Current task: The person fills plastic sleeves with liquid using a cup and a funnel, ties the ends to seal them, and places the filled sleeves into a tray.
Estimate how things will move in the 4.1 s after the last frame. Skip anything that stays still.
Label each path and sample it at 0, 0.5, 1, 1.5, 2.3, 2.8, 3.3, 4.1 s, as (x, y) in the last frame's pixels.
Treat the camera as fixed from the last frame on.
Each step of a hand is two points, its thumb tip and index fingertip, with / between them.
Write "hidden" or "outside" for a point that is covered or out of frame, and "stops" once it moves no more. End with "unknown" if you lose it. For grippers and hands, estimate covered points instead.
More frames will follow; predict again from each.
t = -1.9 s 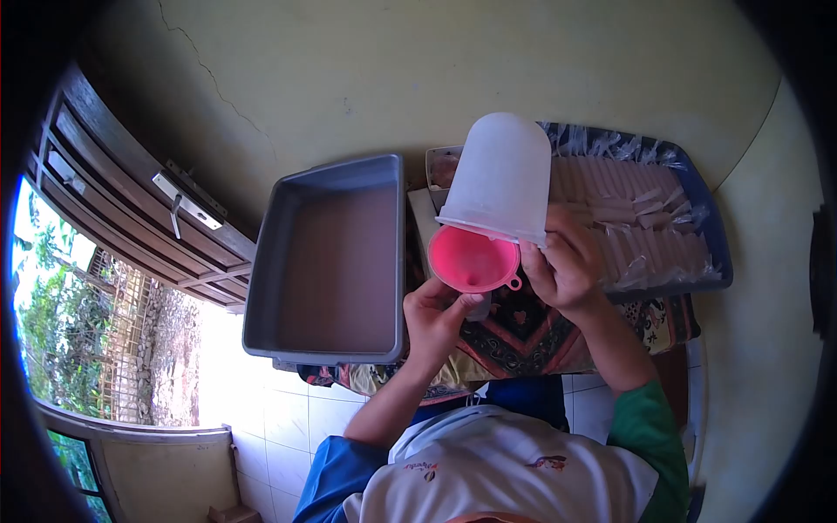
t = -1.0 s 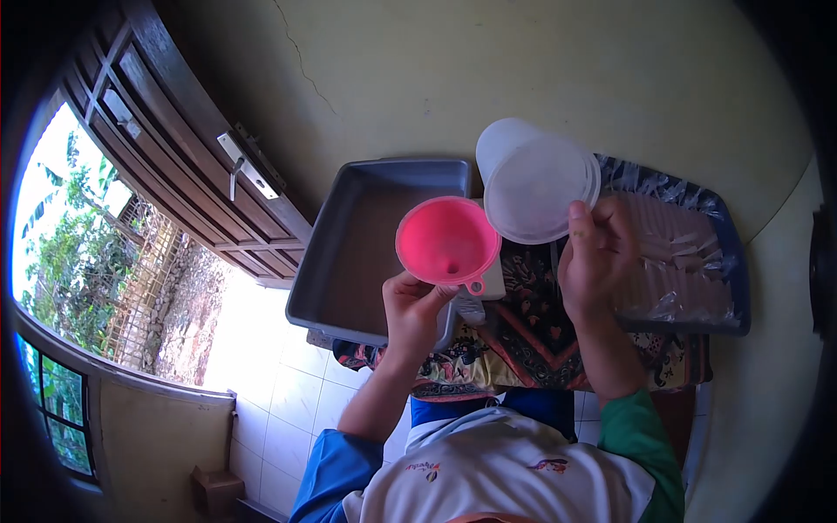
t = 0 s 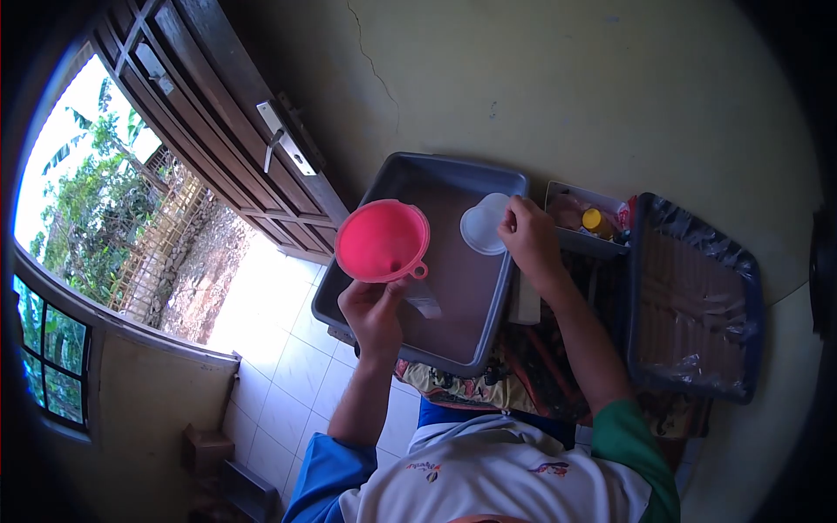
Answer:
pink funnel: (382, 242) (397, 243) (400, 241) (399, 241) (396, 239) (393, 239) (378, 227) (386, 218)
translucent plastic cup: (487, 225) (481, 204) (470, 206) (470, 251) (482, 220) (474, 231) (462, 258) (483, 246)
clear plastic sleeve: (421, 299) (426, 295) (429, 299) (425, 295) (427, 297) (427, 298) (421, 292) (431, 283)
left hand: (398, 274)/(398, 264) (412, 273)/(405, 260) (415, 272)/(410, 261) (416, 274)/(408, 262) (415, 274)/(408, 260) (411, 273)/(405, 260) (397, 265)/(396, 253) (408, 254)/(407, 244)
right hand: (504, 220)/(512, 215) (487, 196)/(488, 191) (474, 207)/(474, 207) (483, 247)/(482, 242) (491, 218)/(488, 211) (475, 237)/(473, 236) (482, 247)/(468, 238) (508, 245)/(500, 226)

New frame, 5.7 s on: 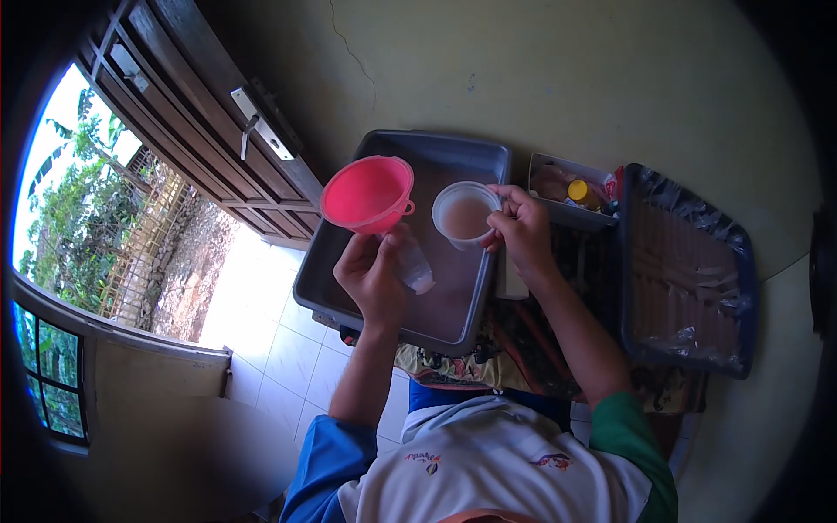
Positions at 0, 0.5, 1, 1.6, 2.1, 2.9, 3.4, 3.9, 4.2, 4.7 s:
pink funnel: (368, 195) (373, 197) (380, 199) (384, 200) (395, 200) (398, 200) (412, 203) (429, 203) stops
translucent plastic cup: (466, 214) (462, 217) (463, 219) (465, 221) (466, 225) (466, 182) (452, 132) (432, 123) (423, 124) (417, 128)
clear plastic sleeve: (412, 261) (413, 266) (415, 274) (417, 274) (421, 278) (424, 278) (428, 280) (434, 286) stops
left hand: (389, 231)/(387, 220) (392, 234)/(392, 223) (400, 238)/(396, 223) (403, 238)/(400, 225) (410, 241)/(407, 228) (414, 242)/(410, 228) (425, 245)/(421, 232) (434, 248)/(431, 231) stops

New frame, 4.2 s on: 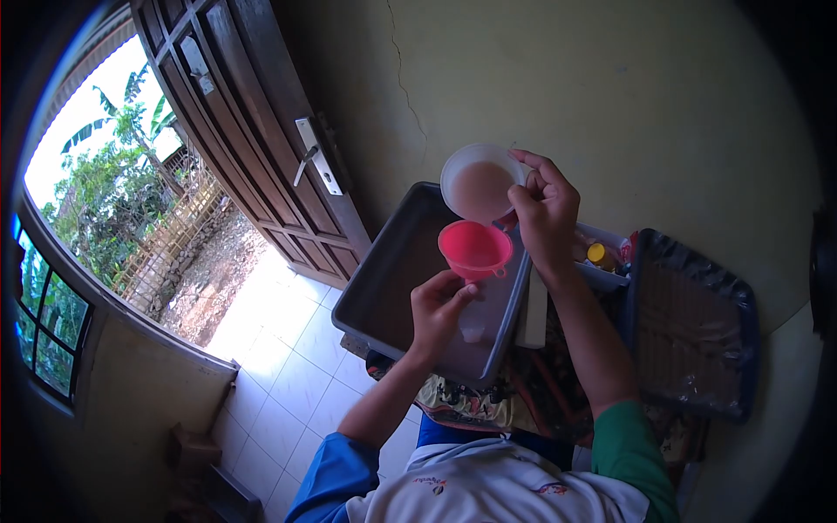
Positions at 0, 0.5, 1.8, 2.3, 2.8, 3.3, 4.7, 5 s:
pink funnel: (475, 250) (469, 250) (467, 248) (476, 228) (583, 236) (581, 285) (598, 299) (584, 313)
translucent plastic cup: (480, 184) (475, 188) (480, 182) (560, 210) (587, 297) (581, 315) (614, 327) (614, 327)
clear plastic sleeve: (472, 320) (470, 319) (468, 318) (486, 312) (573, 345) (567, 349) (580, 348) (579, 350)
left hand: (477, 288)/(475, 274) (473, 286)/(471, 277) (471, 286)/(469, 275) (486, 272)/(486, 260) (589, 294)/(588, 276) (580, 324)/(579, 310) (584, 335)/(584, 330) (581, 335)/(582, 331)
right hand: (515, 186)/(509, 154) (512, 189)/(505, 158) (515, 184)/(511, 157) (584, 226)/(591, 200) (599, 311)/(609, 293) (589, 325)/(597, 309) (594, 320)/(603, 318) (590, 335)/(596, 320)

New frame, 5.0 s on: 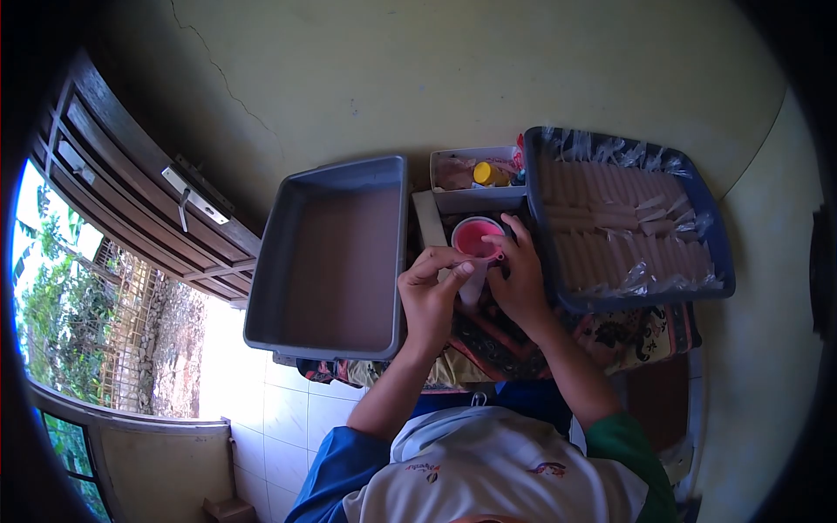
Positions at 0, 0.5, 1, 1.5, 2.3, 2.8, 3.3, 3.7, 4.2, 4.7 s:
clear plastic sleeve: (473, 282) (485, 286) (501, 294) (495, 304) (493, 301) (494, 282) (500, 306) (503, 298) (507, 294) (510, 288)
left hand: (469, 266)/(468, 261) (457, 254)/(477, 248) (493, 280)/(514, 292) (506, 294)/(508, 299) (499, 282)/(505, 291) (504, 282)/(499, 271) (503, 292)/(504, 298) (499, 306)/(500, 302) stops
right hand: (493, 260)/(491, 242) (485, 271)/(487, 260) (509, 240)/(508, 240) (517, 235)/(518, 240) (514, 278)/(494, 258) (509, 284)/(501, 268) (515, 281)/(515, 277) (513, 293)/(516, 294) (532, 282)/(547, 292) (544, 253)/(545, 278)

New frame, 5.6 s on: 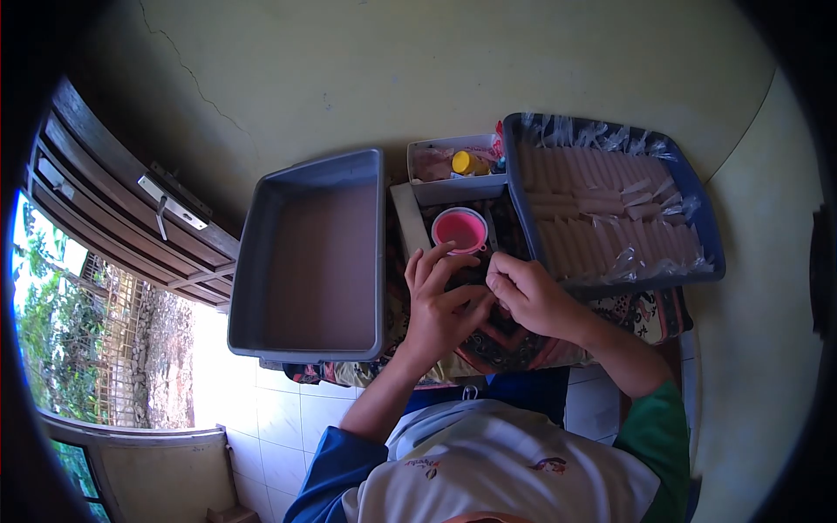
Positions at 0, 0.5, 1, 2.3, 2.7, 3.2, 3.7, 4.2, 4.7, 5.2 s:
clear plastic sleeve: (494, 298) (483, 287) (490, 296) (479, 287) (483, 293) (469, 298) (469, 307) (469, 300) (474, 296) (474, 292)
left hand: (486, 301)/(483, 294) (481, 295)/(478, 284) (486, 303)/(482, 293) (476, 293)/(467, 288) (486, 292)/(486, 279) (467, 285)/(468, 280) (466, 291)/(470, 281) (467, 281)/(468, 273) (461, 275)/(468, 277) (473, 287)/(473, 278)
right hand: (489, 280)/(496, 284) (483, 283)/(490, 288) (496, 306)/(502, 302) (481, 290)/(486, 278) (491, 285)/(500, 279) (483, 305)/(478, 298) (478, 298)/(482, 285) (477, 289)/(484, 288) (481, 312)/(491, 311) (480, 292)/(480, 278)

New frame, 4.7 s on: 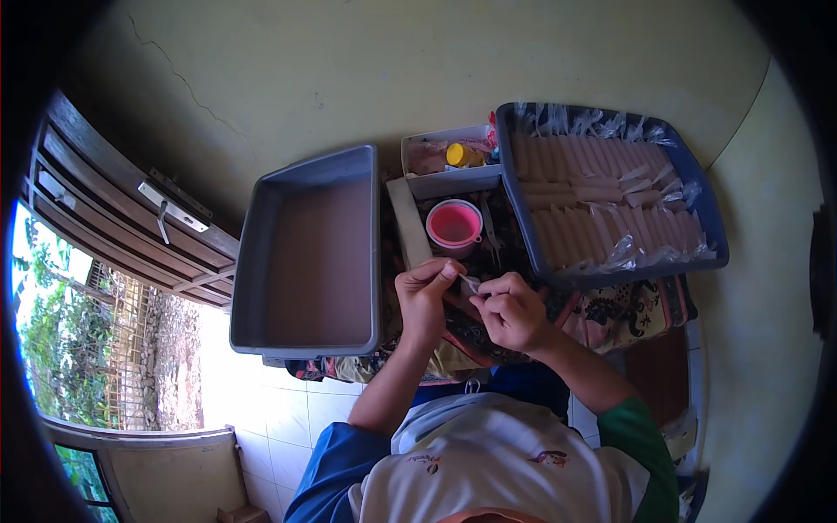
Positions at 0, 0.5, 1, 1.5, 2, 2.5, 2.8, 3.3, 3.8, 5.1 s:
clear plastic sleeve: (468, 288) (469, 283) (465, 288) (470, 281) (467, 296) (466, 295) (486, 275) (504, 256) (549, 227) (683, 180)
left hand: (454, 267)/(462, 268) (467, 279)/(468, 269) (466, 283)/(467, 276) (468, 274)/(465, 253) (467, 276)/(467, 273) (452, 257)/(459, 251) (434, 260)/(436, 245) (500, 278)/(488, 245) (547, 252)/(533, 213) (662, 184)/(664, 172)
right hand: (475, 303)/(485, 302) (475, 283)/(474, 269) (474, 292)/(475, 281) (475, 286)/(478, 278) (470, 289)/(473, 282) (465, 305)/(471, 285) (482, 292)/(497, 280) (506, 291)/(511, 290) (569, 263)/(572, 244) (699, 184)/(691, 174)

